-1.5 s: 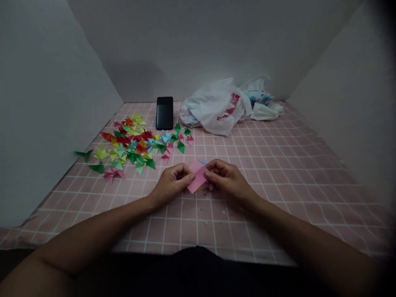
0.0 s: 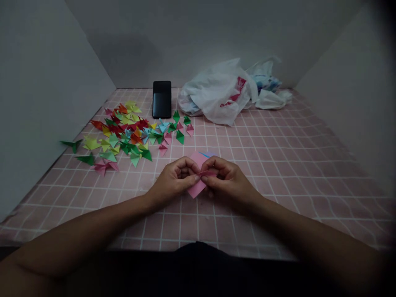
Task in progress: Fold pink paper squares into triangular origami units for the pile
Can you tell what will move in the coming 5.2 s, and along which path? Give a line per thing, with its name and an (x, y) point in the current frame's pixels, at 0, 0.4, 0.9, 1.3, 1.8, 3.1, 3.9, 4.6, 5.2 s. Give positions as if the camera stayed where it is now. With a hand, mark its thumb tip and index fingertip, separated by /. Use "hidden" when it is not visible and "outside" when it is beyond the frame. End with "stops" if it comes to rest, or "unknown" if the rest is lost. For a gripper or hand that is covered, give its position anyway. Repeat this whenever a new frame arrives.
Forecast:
pink origami paper: (198, 185) (196, 182) (195, 180) (195, 174) (196, 176) stops
left hand: (203, 178)/(197, 174) (199, 173)/(195, 169) (201, 168)/(195, 177) (198, 164)/(194, 174) (199, 166)/(195, 176) (202, 170)/(198, 176) (203, 169)/(196, 176) (203, 171)/(199, 180) (202, 168)/(197, 180)
right hand: (200, 178)/(204, 174) (206, 176)/(206, 176) (210, 177)/(202, 181) (207, 164)/(205, 171) (203, 168)/(210, 181) (202, 166)/(210, 182) (203, 165)/(208, 181) (202, 167)/(211, 182) (200, 169)/(209, 182)

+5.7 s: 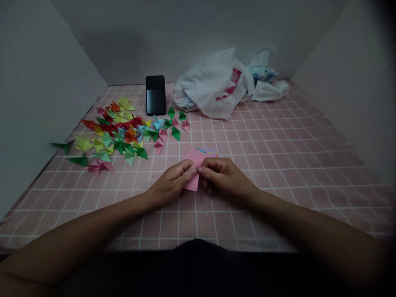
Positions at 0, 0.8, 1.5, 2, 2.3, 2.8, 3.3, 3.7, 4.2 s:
left hand: (200, 168)/(195, 180) (196, 167)/(194, 164) (196, 164)/(195, 174) (199, 169)/(197, 174) (201, 168)/(195, 176) (198, 165)/(192, 176) stops
right hand: (194, 167)/(204, 178) (200, 160)/(207, 169) (199, 164)/(206, 172) (198, 165)/(205, 173) (199, 164)/(206, 175) (200, 166)/(201, 166) (201, 169)/(199, 170) (202, 170)/(199, 171) (202, 172)/(197, 175)

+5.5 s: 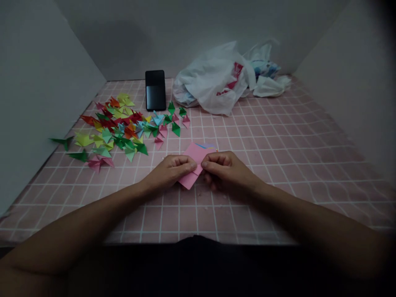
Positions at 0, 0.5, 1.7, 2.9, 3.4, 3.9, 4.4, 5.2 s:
pink origami paper: (191, 177) (191, 176) (192, 172) (194, 166) (192, 171) (194, 163) (197, 163) (188, 167)
left hand: (200, 165)/(194, 174) (203, 165)/(194, 173) (199, 162)/(190, 169) (199, 159)/(187, 169) (200, 162)/(188, 174) (198, 160)/(188, 171) (194, 159)/(194, 157) (198, 164)/(192, 165)
right hand: (199, 164)/(206, 174) (200, 164)/(209, 175) (198, 161)/(206, 173) (205, 151)/(214, 166) (195, 167)/(199, 163) (201, 163)/(199, 154) (203, 161)/(203, 169) (199, 165)/(205, 175)

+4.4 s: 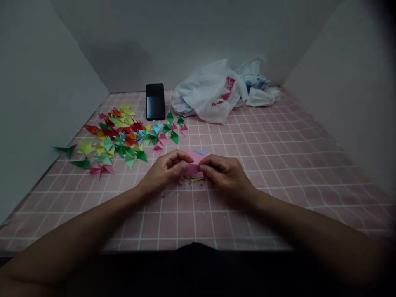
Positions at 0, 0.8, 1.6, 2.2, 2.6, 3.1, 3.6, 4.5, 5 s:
pink origami paper: (194, 169) (186, 173) (195, 167) (193, 175) (193, 178) (193, 176) (191, 177) (191, 177) (189, 174)
left hand: (191, 165)/(192, 164) (195, 170)/(189, 171) (197, 174)/(192, 164) (192, 171)/(190, 170) (191, 170)/(186, 166) (190, 169)/(186, 163) (190, 169)/(185, 165) (192, 168)/(185, 164) (189, 166)/(180, 163)

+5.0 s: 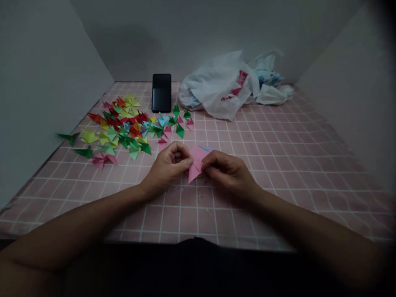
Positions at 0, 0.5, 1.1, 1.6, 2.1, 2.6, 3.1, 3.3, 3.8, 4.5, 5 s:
left hand: (195, 161)/(187, 158) (197, 164)/(194, 160) (200, 167)/(196, 166) (199, 164)/(195, 167) (200, 162)/(195, 167) (199, 164)/(196, 167) (197, 160)/(194, 163) stops
right hand: (206, 169)/(204, 173) (201, 166)/(206, 171) (203, 164)/(208, 170) (204, 165)/(207, 170) (204, 166)/(206, 171) (204, 166)/(205, 171) (206, 162)/(202, 158) (206, 166)/(201, 162) (209, 166)/(204, 170) (209, 167)/(203, 174) (206, 161)/(208, 161)

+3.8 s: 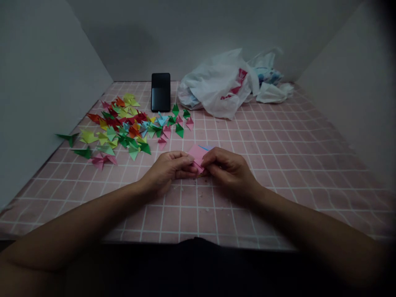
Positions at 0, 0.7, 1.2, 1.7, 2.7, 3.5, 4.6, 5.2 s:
right hand: (208, 165)/(204, 170) (209, 166)/(203, 173) (205, 161)/(207, 160) (203, 157)/(205, 167) (203, 163)/(204, 165) (203, 165)/(205, 168) (205, 159)/(208, 166) (205, 160)/(210, 167)

